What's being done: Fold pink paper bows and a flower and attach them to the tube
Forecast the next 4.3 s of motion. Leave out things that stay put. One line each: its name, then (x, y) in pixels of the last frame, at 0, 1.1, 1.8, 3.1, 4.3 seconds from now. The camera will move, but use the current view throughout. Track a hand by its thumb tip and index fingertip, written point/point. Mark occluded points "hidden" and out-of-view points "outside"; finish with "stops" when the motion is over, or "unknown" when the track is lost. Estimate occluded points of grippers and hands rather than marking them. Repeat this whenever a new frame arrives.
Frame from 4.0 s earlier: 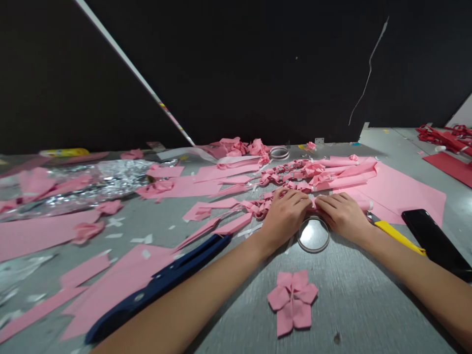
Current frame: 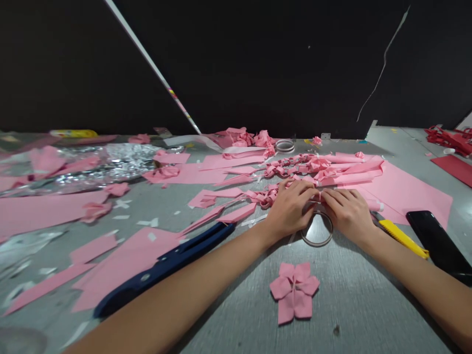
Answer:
right hand: (326, 203)/(319, 196) (325, 204)/(318, 197) (325, 204)/(319, 198) (324, 200)/(321, 195) (327, 197)/(324, 185)

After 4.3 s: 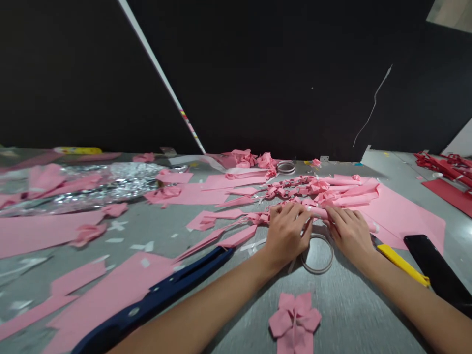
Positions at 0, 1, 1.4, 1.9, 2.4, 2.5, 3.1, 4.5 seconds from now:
left hand: (310, 216)/(312, 217) (312, 219)/(313, 223) (314, 220)/(313, 224) (313, 220)/(314, 223) (315, 221)/(311, 227) (315, 220)/(311, 226) (309, 219)/(308, 224) (313, 218)/(316, 218)

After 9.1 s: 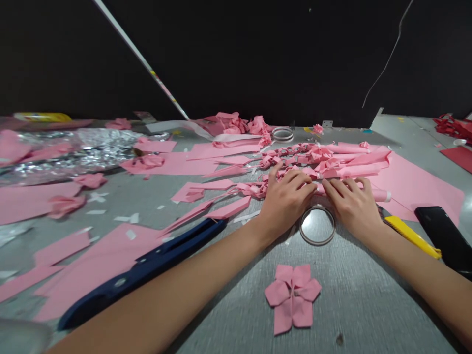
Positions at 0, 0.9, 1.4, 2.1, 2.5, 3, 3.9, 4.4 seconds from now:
left hand: (314, 189)/(317, 191) (312, 187)/(316, 191) (311, 186)/(316, 191) (312, 187)/(315, 191) (313, 188)/(316, 191) (312, 189)/(312, 192) (303, 180)/(304, 183) (315, 189)/(317, 191)

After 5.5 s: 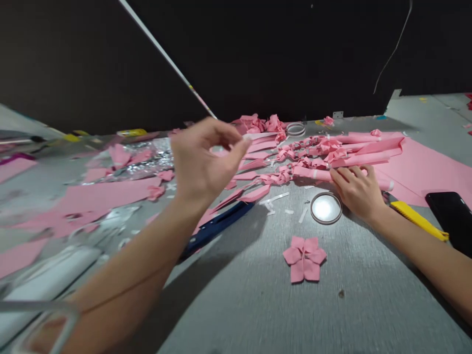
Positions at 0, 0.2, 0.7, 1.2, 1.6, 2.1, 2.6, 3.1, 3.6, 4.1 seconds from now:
pink folded paper flower: (305, 258) (305, 258) (307, 253) (273, 235) (277, 223) (282, 191) (312, 176) (318, 173) (318, 155) (331, 155)
left hand: (249, 139)/(239, 142) (237, 178)/(250, 177) (296, 272)/(303, 268) (282, 221)/(281, 224) (278, 216)/(281, 213) (284, 175)/(284, 178) (312, 165)/(319, 165) (314, 162)/(321, 151) (317, 135)/(317, 140) (315, 182)/(316, 181)
right hand: (336, 181)/(329, 172) (335, 181)/(329, 173) (336, 181)/(330, 172) (336, 182)/(330, 173) (334, 184)/(328, 175) (332, 185)/(327, 173) (332, 182)/(328, 177) (324, 172)/(315, 167) (325, 163)/(317, 162) (330, 162)/(327, 160)

